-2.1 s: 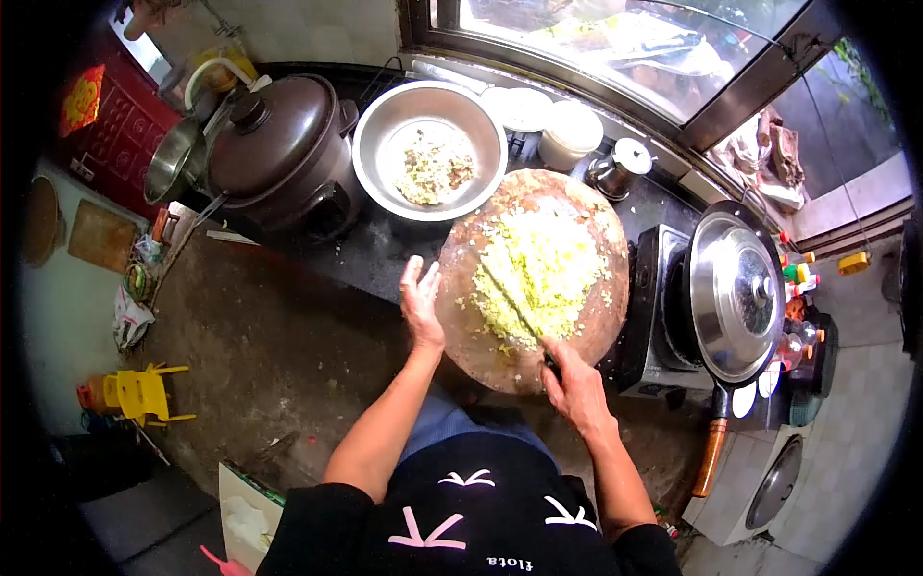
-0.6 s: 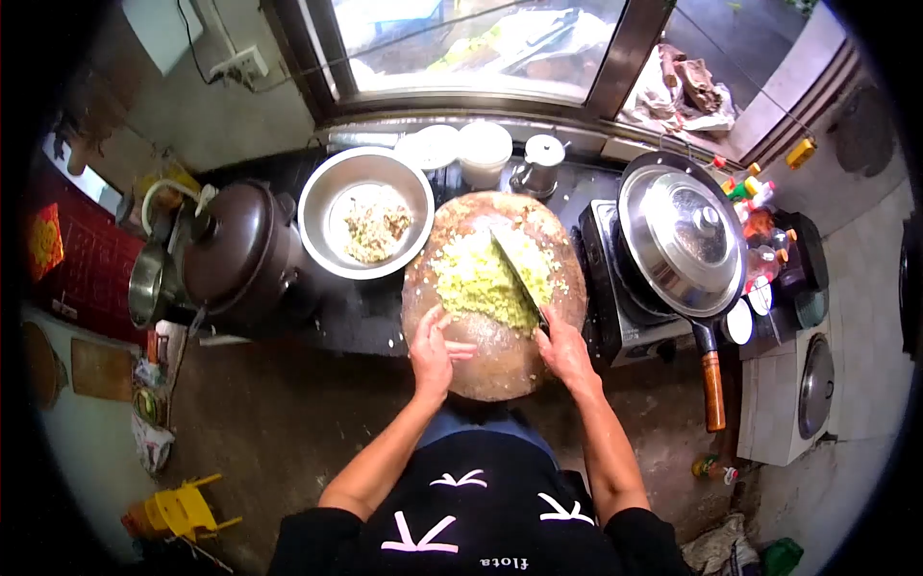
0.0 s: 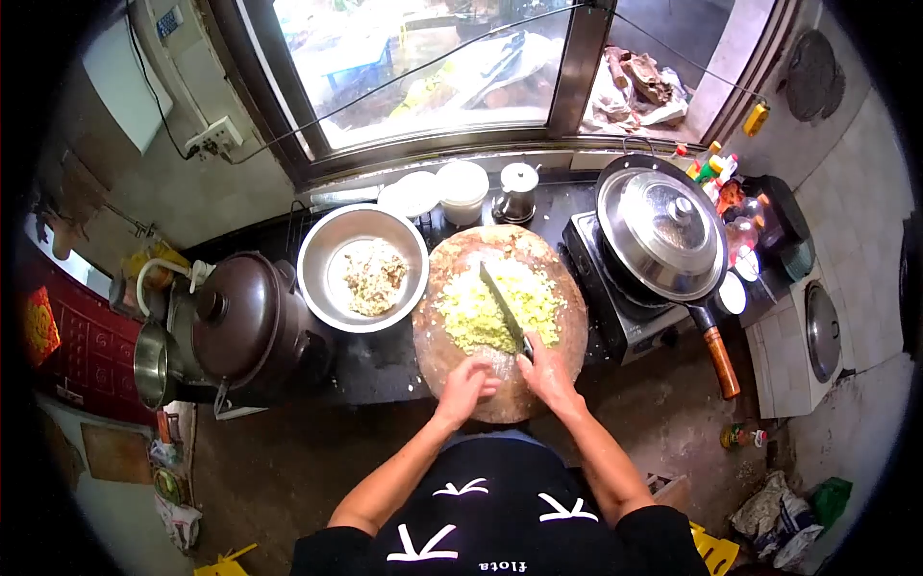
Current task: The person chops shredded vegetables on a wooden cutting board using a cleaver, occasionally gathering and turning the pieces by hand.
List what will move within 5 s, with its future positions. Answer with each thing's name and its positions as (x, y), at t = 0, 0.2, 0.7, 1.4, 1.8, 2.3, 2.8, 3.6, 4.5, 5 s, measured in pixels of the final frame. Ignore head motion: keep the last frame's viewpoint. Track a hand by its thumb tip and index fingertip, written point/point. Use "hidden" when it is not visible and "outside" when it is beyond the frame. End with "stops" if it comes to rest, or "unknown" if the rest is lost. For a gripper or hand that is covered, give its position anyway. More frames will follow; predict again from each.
steel cleaver with black handle: (503, 308) (497, 306) (434, 315) (467, 301) (491, 280) (507, 296) (467, 294) (485, 296) (501, 296) (502, 301)
left hand: (483, 371)/(491, 364) (524, 361)/(528, 358) (439, 366)/(425, 365) (461, 349)/(446, 350) (481, 331)/(464, 329) (489, 341)/(473, 338) (456, 336)/(439, 336) (451, 330)/(436, 321) (489, 341)/(470, 343) (487, 346)/(468, 344)
right hand: (524, 356)/(527, 335) (515, 364)/(530, 348) (524, 357)/(520, 350) (527, 350)/(521, 347) (558, 326)/(551, 319) (562, 326)/(555, 320) (558, 331)/(551, 324) (560, 340)/(554, 334) stops

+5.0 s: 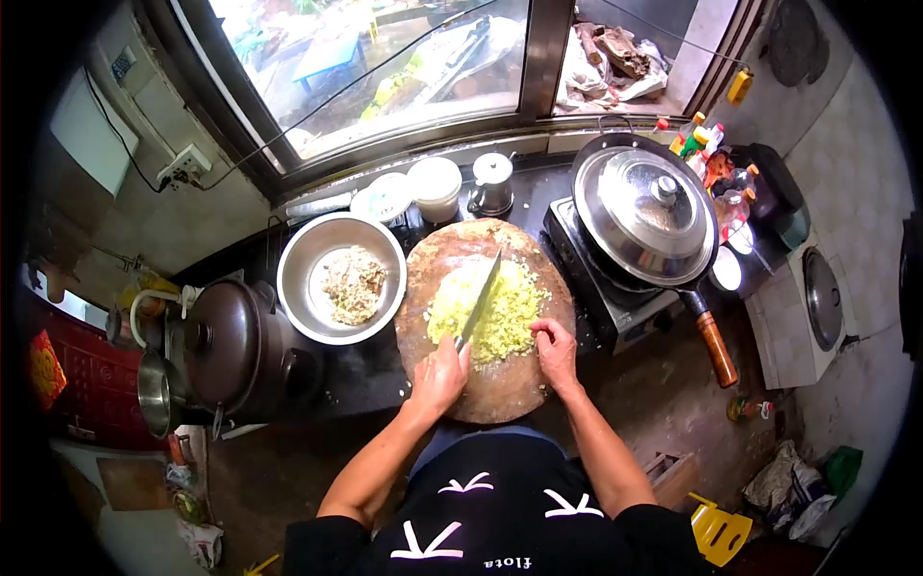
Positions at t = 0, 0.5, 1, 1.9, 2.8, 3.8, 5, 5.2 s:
steel cleaver with black handle: (480, 302) (406, 314) (443, 312) (474, 312) (405, 339) (433, 263) (586, 327) (574, 324)
left hand: (468, 349)/(449, 349) (409, 362)/(397, 369) (447, 356)/(441, 365) (464, 357)/(446, 359) (415, 387)/(399, 395) (427, 294)/(411, 295) (450, 357)/(452, 348) (457, 364)/(458, 356)
right hand: (541, 333)/(534, 329) (536, 333)/(527, 328) (531, 334)/(522, 329) (571, 323)/(566, 314) (538, 328)/(535, 323) (552, 342)/(550, 338) (592, 363)/(593, 366) (579, 356)/(579, 355)

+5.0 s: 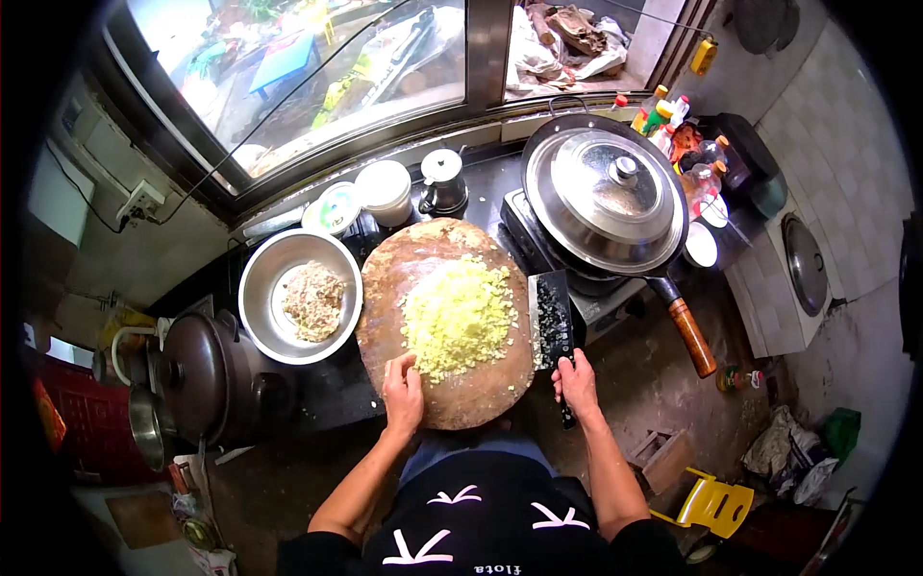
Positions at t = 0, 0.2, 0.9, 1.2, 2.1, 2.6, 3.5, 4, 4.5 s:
steel cleaver with black handle: (551, 323) (538, 320) (467, 305) (444, 318) (386, 333) (424, 310) (425, 306) (415, 307) (378, 324)
pile of chopped pale green vegetables: (457, 315) (457, 315) (439, 322) (430, 327) (449, 325) stops
left hand: (410, 369)/(412, 359) (419, 375)/(420, 366) (409, 390)/(412, 380) (425, 382)/(441, 388) (390, 390)/(388, 403) (411, 372)/(393, 362) (414, 361)/(398, 356) (408, 363)/(392, 361) (383, 364)/(369, 367)
right hand: (561, 359)/(561, 362) (546, 353)/(547, 351) (479, 354)/(486, 346) (430, 385)/(445, 359) (450, 285)/(442, 274) (504, 339)/(503, 317) (510, 331)/(493, 321) (498, 327)/(480, 317) (512, 310)/(499, 303)

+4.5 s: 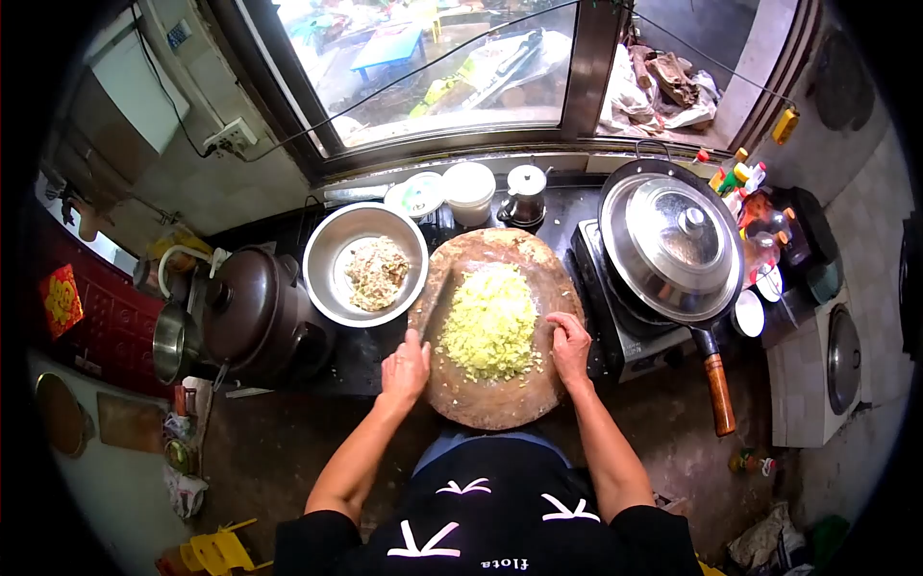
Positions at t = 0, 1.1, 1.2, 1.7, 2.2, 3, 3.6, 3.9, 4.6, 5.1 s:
steel cleaver with black handle: (434, 308) (488, 313) (483, 302) (478, 306) (502, 323) (470, 308) (496, 299) (490, 307) (518, 400) (494, 323)
left hand: (427, 345)/(413, 344) (473, 356)/(457, 351) (470, 352)/(454, 348) (466, 355)/(449, 352) (483, 369)/(468, 364) (462, 350)/(445, 348) (481, 341)/(464, 337) (476, 350)/(461, 345) (470, 428)/(488, 410) (469, 364)/(460, 354)
right hand: (561, 328)/(551, 318) (554, 311)/(549, 304) (553, 311)/(548, 304) (555, 314)/(550, 306) (555, 310)/(549, 299) (547, 334)/(543, 318) (552, 332)/(547, 317) (554, 331)/(548, 315) (612, 328)/(600, 315) (590, 333)/(577, 322)

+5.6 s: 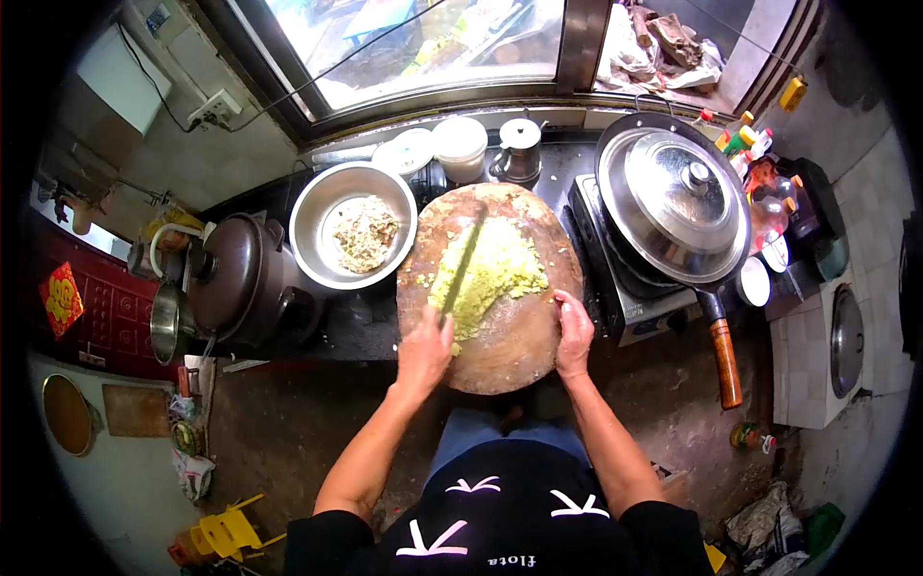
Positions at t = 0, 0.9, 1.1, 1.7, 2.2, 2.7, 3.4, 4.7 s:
steel cleaver with black handle: (461, 268) (488, 282) (455, 259) (488, 277) (473, 320) (455, 372) (468, 293) (452, 298)
pile of chopped pale green vegetables: (486, 272) (486, 272) (486, 272) (486, 272) (486, 272) (486, 272) (492, 262) (461, 283)
left hand: (450, 323)/(435, 317) (474, 327)/(460, 322) (460, 315)/(443, 314) (491, 326)/(479, 321) (378, 362)/(389, 334) (370, 367)/(386, 340) (384, 348)/(396, 325) (425, 342)/(410, 323)
right hand: (567, 305)/(557, 295) (538, 298)/(528, 291) (533, 297)/(522, 290) (499, 316)/(488, 330) (527, 368)/(530, 351) (521, 390)/(518, 381) (501, 339)/(507, 324) (491, 345)/(504, 334)

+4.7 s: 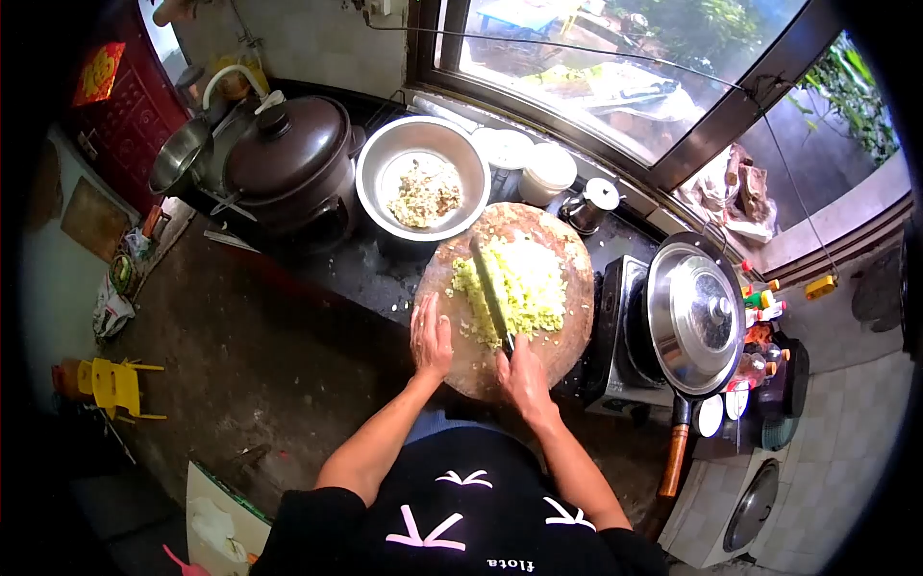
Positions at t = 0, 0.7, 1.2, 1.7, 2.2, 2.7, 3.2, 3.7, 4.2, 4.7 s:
steel cleaver with black handle: (490, 295) (530, 288) (527, 297) (505, 301) (563, 326) (570, 303) (525, 304) (502, 310) (541, 331) (539, 389)
left hand: (442, 320)/(435, 295) (447, 319)/(434, 294) (449, 310)/(440, 286) (455, 307)/(443, 281) (509, 249)/(504, 234) (495, 292)/(499, 272) (460, 286)/(467, 270) stops
right hand: (502, 353)/(518, 350) (533, 350)/(546, 343) (531, 348)/(543, 345) (514, 360)/(528, 356) (551, 386)/(561, 387) (554, 371)/(567, 364) (530, 361)/(540, 357) (509, 368)/(523, 362) (548, 385)/(548, 397) (558, 431)/(558, 446)

